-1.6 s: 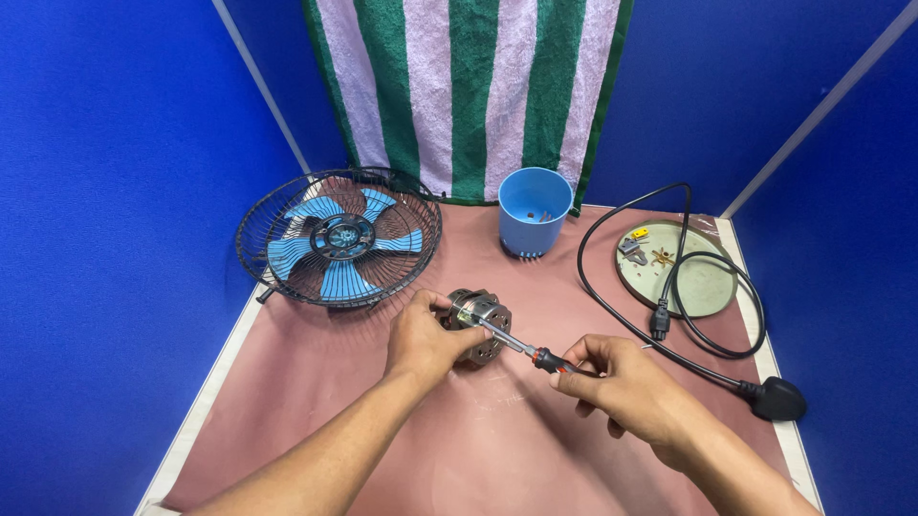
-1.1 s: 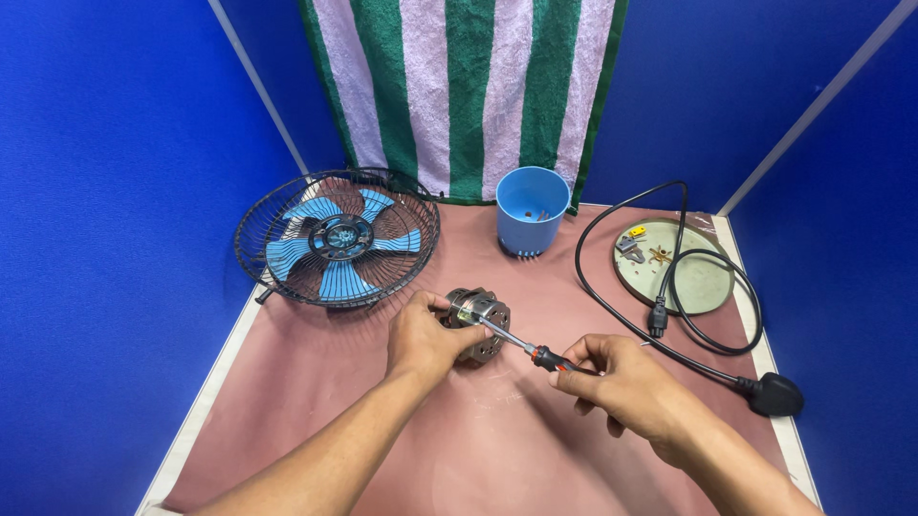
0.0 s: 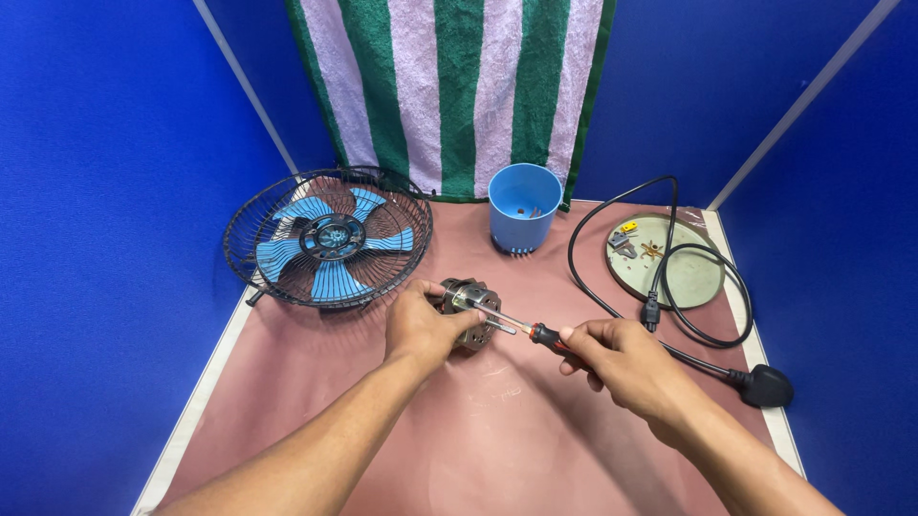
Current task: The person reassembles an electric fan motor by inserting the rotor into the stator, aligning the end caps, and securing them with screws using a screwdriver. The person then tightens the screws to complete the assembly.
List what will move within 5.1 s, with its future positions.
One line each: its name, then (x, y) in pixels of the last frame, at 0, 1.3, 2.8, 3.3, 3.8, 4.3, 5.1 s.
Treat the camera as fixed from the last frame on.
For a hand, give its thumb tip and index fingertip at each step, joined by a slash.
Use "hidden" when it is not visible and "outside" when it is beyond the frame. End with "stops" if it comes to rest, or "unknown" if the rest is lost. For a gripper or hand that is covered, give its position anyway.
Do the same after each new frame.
right hand: (563, 340)/(569, 360) (552, 358)/(577, 356) (561, 338)/(579, 352) (555, 351)/(578, 345) (559, 344)/(578, 340) (564, 337)/(577, 354) (560, 342)/(571, 356)

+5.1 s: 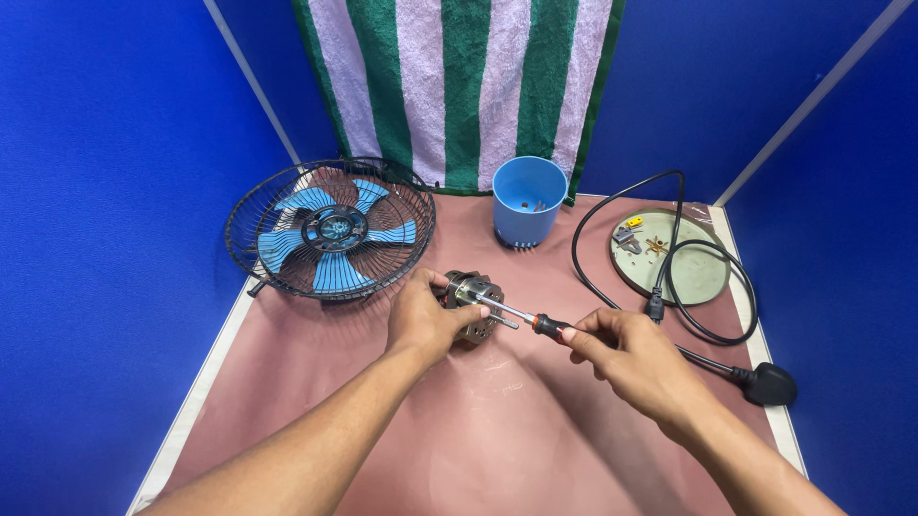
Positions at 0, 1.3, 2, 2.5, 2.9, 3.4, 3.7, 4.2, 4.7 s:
right hand: (563, 339)/(573, 353) (567, 331)/(576, 350) (567, 336)/(588, 349) (565, 326)/(572, 345) (568, 334)/(566, 339) (572, 327)/(574, 352) (572, 321)/(581, 346) (570, 327)/(573, 351) (557, 346)/(581, 325)

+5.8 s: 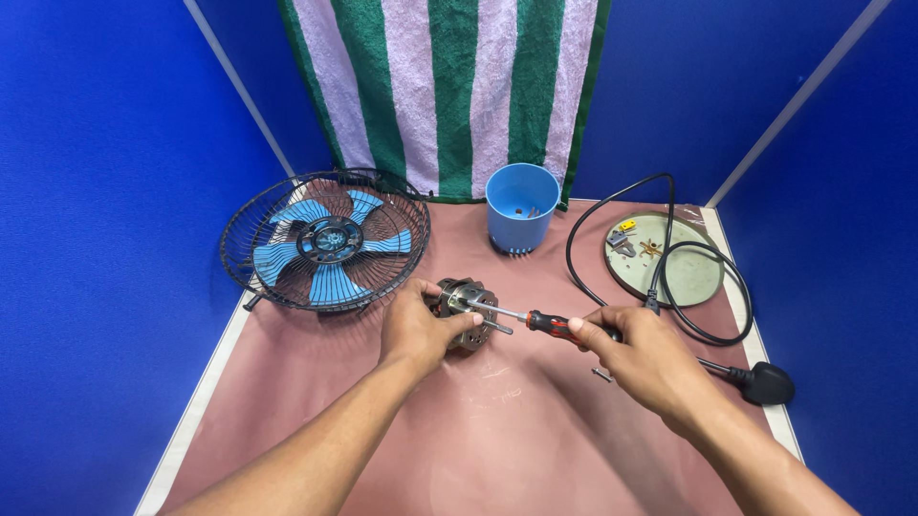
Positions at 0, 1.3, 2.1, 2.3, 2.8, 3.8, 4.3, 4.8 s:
right hand: (572, 331)/(583, 344) (569, 322)/(578, 358) (573, 326)/(580, 341) (564, 341)/(591, 332) (569, 339)/(594, 337) (573, 331)/(591, 354) (559, 342)/(584, 326) (555, 343)/(585, 329)

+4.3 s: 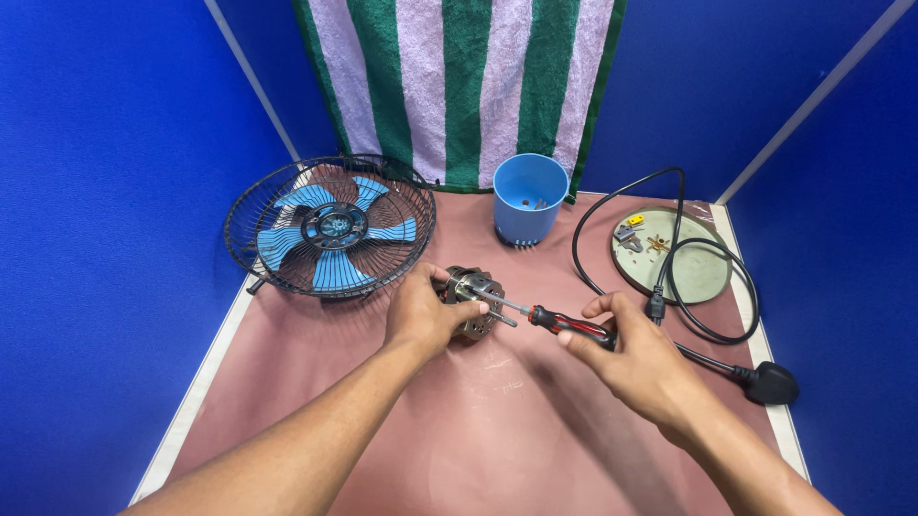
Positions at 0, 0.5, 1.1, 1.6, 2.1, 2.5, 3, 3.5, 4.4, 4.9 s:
right hand: (563, 335)/(588, 320) (559, 336)/(589, 323) (565, 320)/(573, 349) (563, 317)/(565, 337) (545, 348)/(571, 329) (558, 321)/(569, 345) (551, 336)/(574, 325) (546, 349)/(579, 328) (558, 326)/(575, 334) (558, 340)/(576, 329)

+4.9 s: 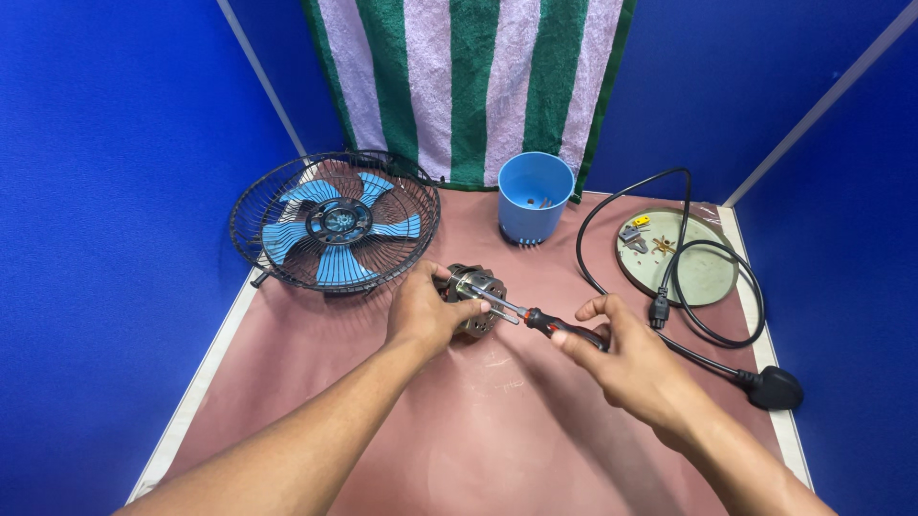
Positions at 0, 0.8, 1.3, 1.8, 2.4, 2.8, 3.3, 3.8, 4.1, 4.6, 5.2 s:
metal fan motor: (473, 300) (471, 301) (472, 301) (469, 302) (470, 305) (471, 302) (468, 303) (464, 306) (460, 313) (453, 325) (460, 324)
red and black screwdriver: (538, 320) (540, 317) (539, 321) (535, 323) (532, 332) (529, 329) (534, 329) (564, 345) (563, 368) (553, 374) (542, 368)
left hand: (486, 309)/(447, 280) (485, 311)/(446, 283) (485, 310)/(447, 283) (484, 313)/(445, 285) (483, 316)/(444, 286) (483, 314)/(444, 284) (481, 318)/(443, 286) (480, 328)/(436, 279) (470, 339)/(431, 285) (470, 359)/(436, 299) (479, 362)/(456, 296)
right hand: (561, 341)/(580, 330) (574, 325)/(580, 352) (567, 334)/(575, 358) (555, 332)/(564, 360) (565, 335)/(554, 360) (547, 356)/(564, 360) (545, 331)/(557, 356) (584, 347)/(569, 367) (573, 390)/(567, 383) (572, 400)/(579, 378) (588, 382)/(600, 380)

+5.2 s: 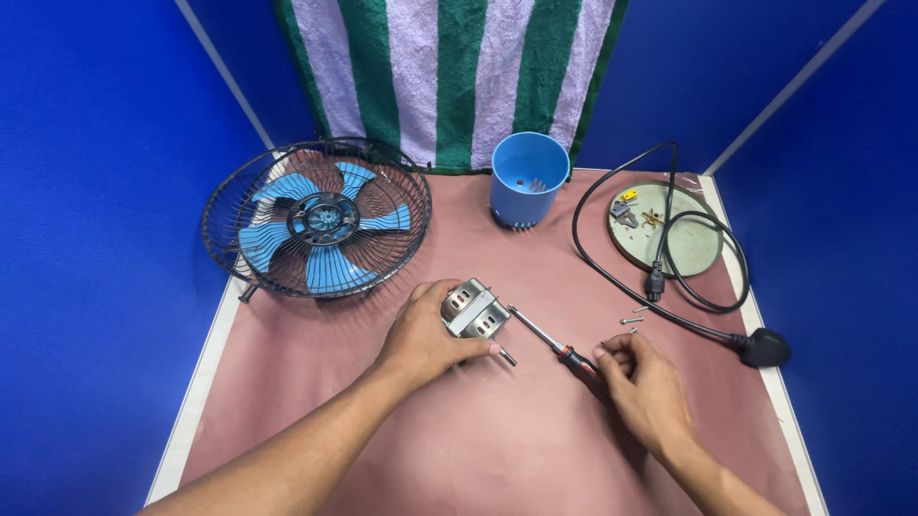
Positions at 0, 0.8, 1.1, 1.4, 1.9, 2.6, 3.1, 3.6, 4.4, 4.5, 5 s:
long silver bolt: (627, 334) (623, 331) (624, 326) (610, 308) (519, 316) (518, 320) (520, 318) (521, 309) (500, 302) (502, 304) (490, 296)
left hand: (496, 351)/(462, 284) (501, 343)/(466, 271) (501, 344)/(467, 273) (502, 325)/(473, 258) (514, 322)/(519, 312) (512, 324)/(516, 317) (507, 320)/(514, 314) (494, 302)/(500, 299) (472, 283)/(465, 281) stops
right hand: (600, 357)/(609, 353) (631, 334)/(626, 327) (623, 330)/(622, 326) (615, 307)/(616, 309) (530, 309)/(520, 315) (532, 316)/(524, 338) (527, 313)/(517, 344) (527, 314)/(521, 322) (506, 305)/(500, 296) (515, 312)/(509, 311) (499, 304)/(501, 298)

